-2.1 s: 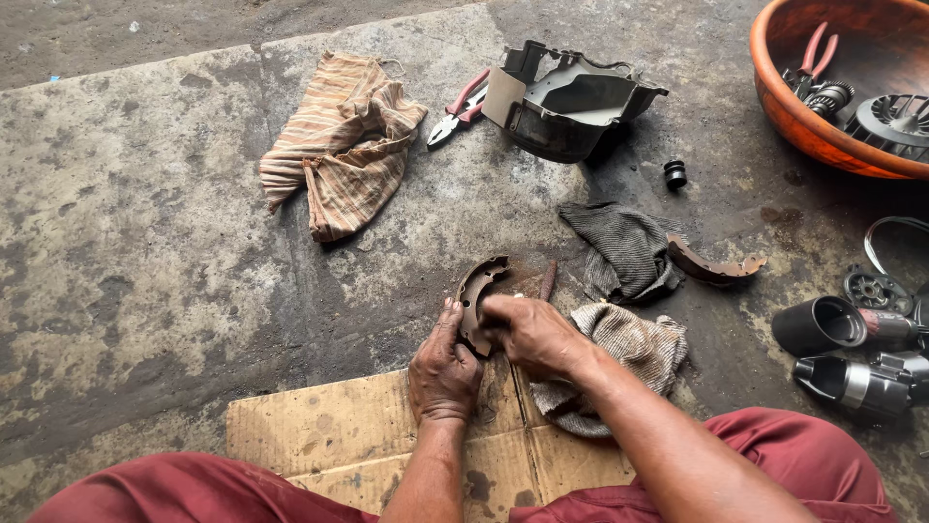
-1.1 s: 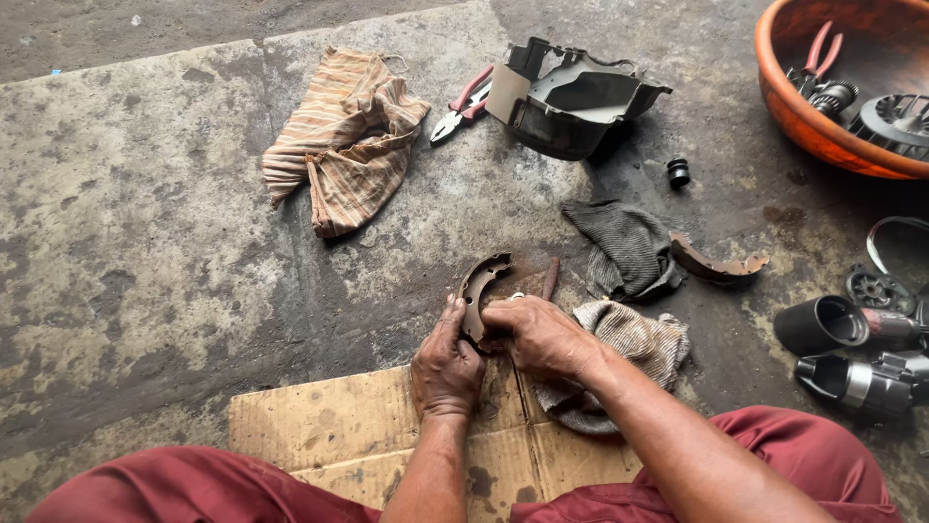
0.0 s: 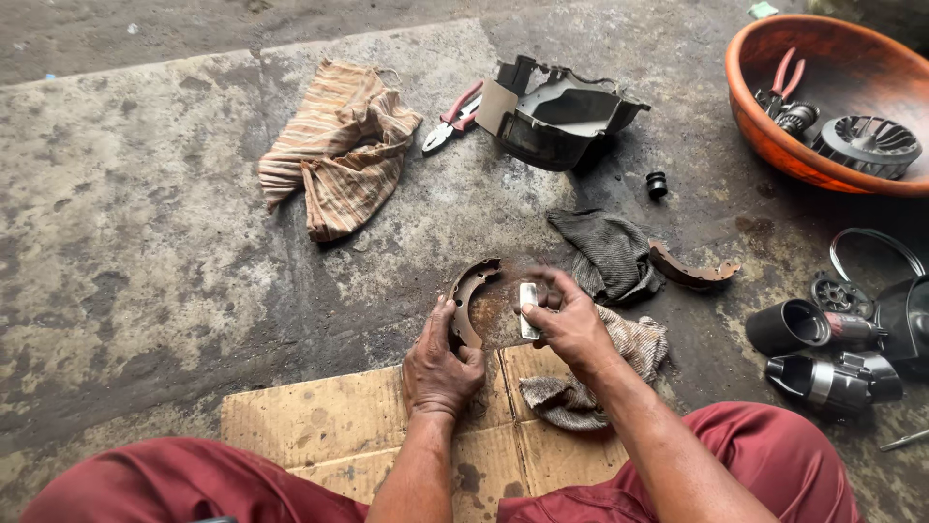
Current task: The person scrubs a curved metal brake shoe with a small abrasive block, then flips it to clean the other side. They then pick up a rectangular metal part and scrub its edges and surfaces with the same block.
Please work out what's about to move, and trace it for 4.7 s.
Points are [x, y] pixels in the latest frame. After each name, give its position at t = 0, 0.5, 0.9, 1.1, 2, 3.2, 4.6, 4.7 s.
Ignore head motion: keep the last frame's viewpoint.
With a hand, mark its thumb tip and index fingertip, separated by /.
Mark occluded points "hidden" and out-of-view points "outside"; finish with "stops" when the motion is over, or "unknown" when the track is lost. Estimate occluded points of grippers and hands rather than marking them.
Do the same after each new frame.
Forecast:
small abrasive block: [530, 309] [517, 298] [514, 311] [507, 317] [504, 311] [505, 304] [503, 304] [497, 304]
left hand: [459, 349]/[451, 301] [495, 352]/[463, 302] [498, 353]/[468, 304] [500, 350]/[467, 301] stops
right hand: [527, 315]/[530, 278] [516, 311]/[511, 315] [506, 317]/[514, 304] [503, 329]/[511, 313] [507, 326]/[511, 318] [509, 321]/[512, 319] [509, 312]/[511, 304] [500, 323]/[506, 322]

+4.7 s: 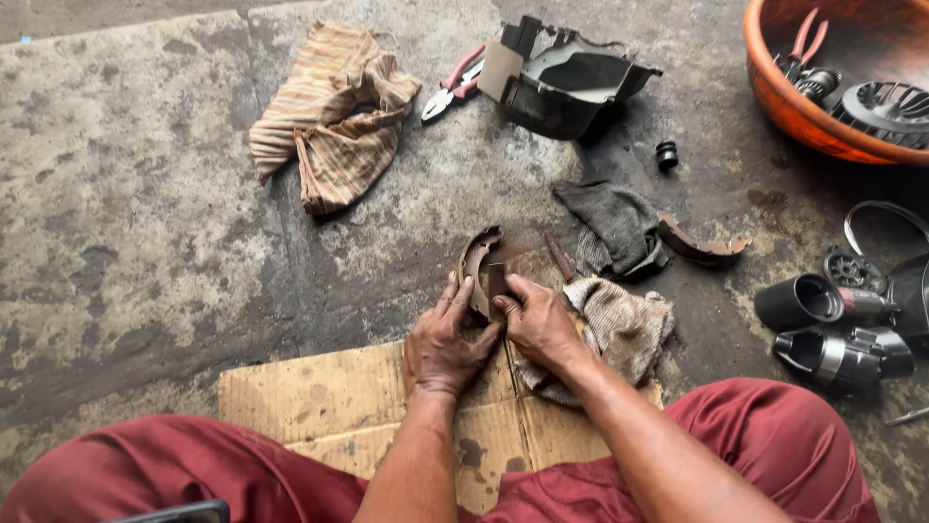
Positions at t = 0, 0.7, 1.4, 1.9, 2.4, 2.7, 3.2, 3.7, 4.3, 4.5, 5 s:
small abrasive block: [496, 285] [503, 283] [505, 282] [503, 279] [506, 281] [500, 281] [519, 259] [486, 289] [503, 265] [498, 256] [500, 257]
left hand: [497, 327]/[465, 282] [496, 328]/[466, 279] [497, 326]/[466, 277] [497, 326]/[466, 277] [496, 327]/[465, 278] [496, 327]/[465, 279] [495, 326]/[465, 279] [491, 327]/[455, 264] [492, 321]/[442, 269] stops
right hand: [500, 304]/[506, 303] [506, 294]/[509, 291] [507, 292]/[507, 289] [504, 293]/[504, 293] [508, 290]/[509, 286] [503, 297]/[508, 301] [514, 277]/[511, 281] [487, 306]/[487, 297] [506, 261]/[512, 256] [503, 253]/[503, 264] [494, 254]/[503, 252]

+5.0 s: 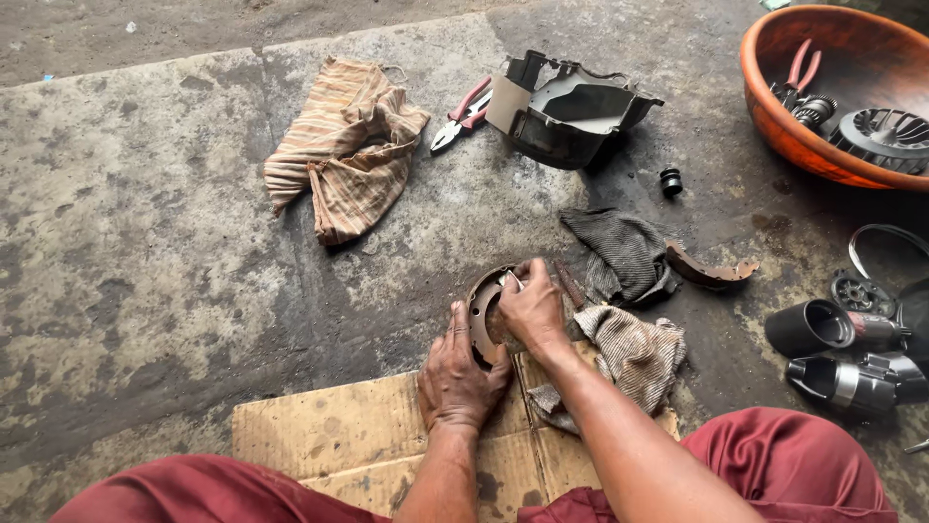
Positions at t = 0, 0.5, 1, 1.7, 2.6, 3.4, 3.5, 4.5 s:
small abrasive block: [511, 282] [490, 300] [487, 298] [495, 306] [510, 313] [513, 294] [493, 314] [495, 325]
right hand: [506, 280]/[514, 277] [487, 295]/[493, 292] [489, 298]/[497, 296] [494, 316]/[500, 302] [513, 304]/[512, 302] [513, 301]/[513, 304] [487, 310]/[486, 305] [491, 314]/[489, 299]

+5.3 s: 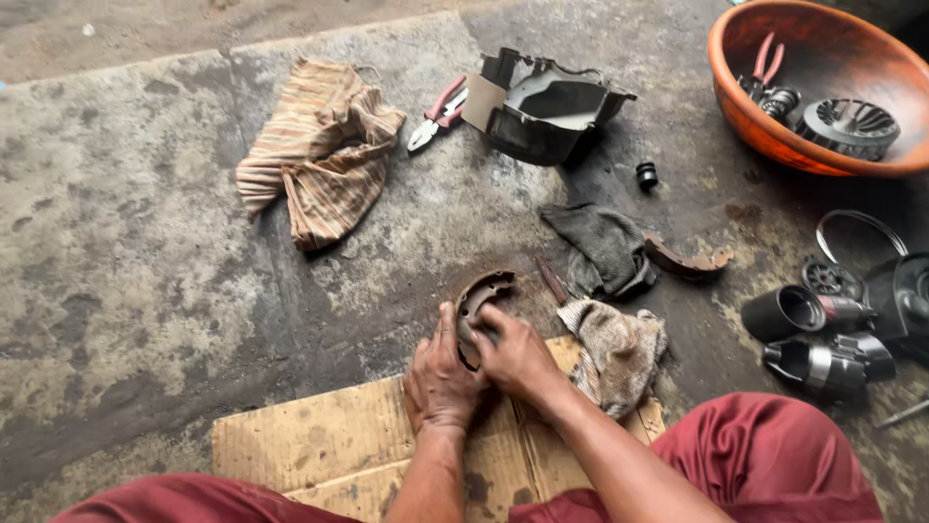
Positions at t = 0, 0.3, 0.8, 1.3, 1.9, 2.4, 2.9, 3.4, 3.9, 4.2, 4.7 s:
curved rusty metal brake shoe: [467, 308] [467, 309] [463, 309] [462, 312] [467, 306] [470, 310] [467, 309] [486, 322] [479, 309] stops
small abrasive block: [485, 330] [486, 336] [476, 320] [476, 318] [484, 303] [506, 293] [534, 324] [530, 286] [514, 295] [508, 286] [506, 302]
left hand: [477, 342]/[441, 295] [478, 351]/[440, 303] [484, 355]/[440, 297] [486, 347]/[441, 299] [483, 345]/[444, 297] [485, 348]/[447, 298] [485, 346]/[444, 303] [457, 328]/[460, 356] [477, 334]/[457, 324] [461, 322]/[446, 317] [476, 332]/[455, 319]
right hand: [471, 322]/[473, 312] [473, 335]/[469, 328] [476, 330]/[472, 323] [478, 322]/[480, 317] [487, 313]/[483, 307] [493, 298]/[498, 292] [542, 329]/[532, 321] [523, 294]/[521, 274] [514, 303]/[502, 279] [522, 292]/[524, 303] [518, 306]/[516, 302]

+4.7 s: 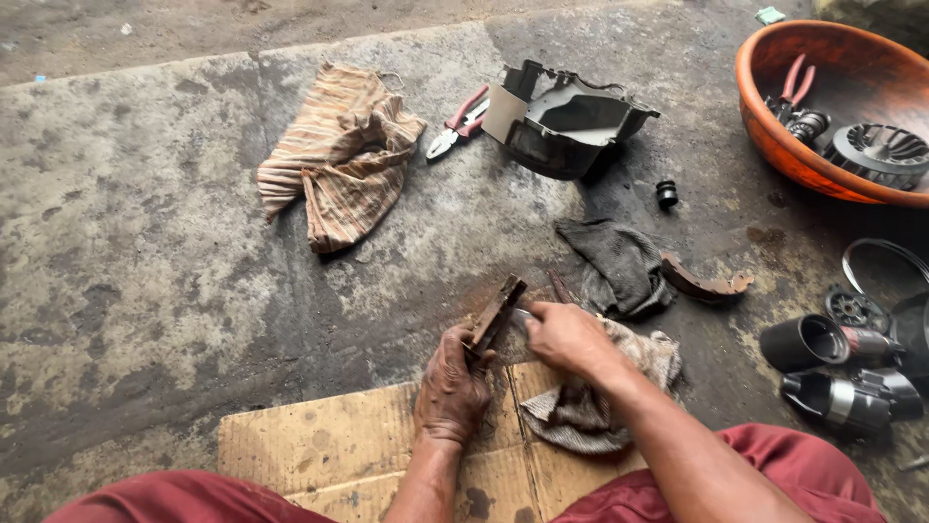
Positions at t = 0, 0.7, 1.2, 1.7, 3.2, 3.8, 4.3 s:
curved rusty metal brake shoe: [493, 318] [475, 326] [465, 296] stops
small abrasive block: [523, 317] [524, 310] [481, 331] [481, 318] [482, 316] [482, 328] [482, 311]
left hand: [491, 347]/[471, 333] [434, 321]/[425, 287] [493, 336]/[465, 294] [471, 355]/[462, 326] [473, 354]/[461, 332] [472, 355]/[460, 328] [465, 352]/[459, 329]
right hand: [534, 321]/[533, 317] [514, 318]/[531, 324] [489, 339]/[485, 357] [490, 315]/[499, 319] [493, 319]/[500, 329] [489, 331]/[502, 342] [482, 311]/[497, 323]

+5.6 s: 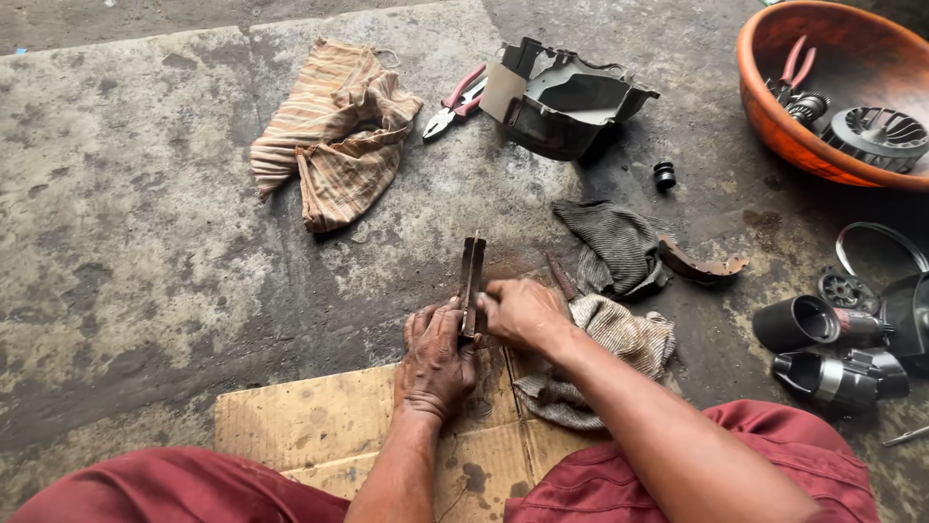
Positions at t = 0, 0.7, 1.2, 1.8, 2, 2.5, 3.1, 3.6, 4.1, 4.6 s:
small abrasive block: [482, 299] [480, 315] [479, 294] [480, 297] [480, 318] [484, 304] [483, 292] [479, 326] [479, 299] [479, 320]
right hand: [489, 299]/[492, 295] [481, 316]/[490, 312] [491, 305]/[488, 297] [486, 304]/[492, 304] [481, 314]/[475, 305] [489, 312]/[498, 312] [484, 298]/[489, 290] [462, 326]/[467, 322] [482, 303]/[490, 298] [473, 323]/[483, 306]

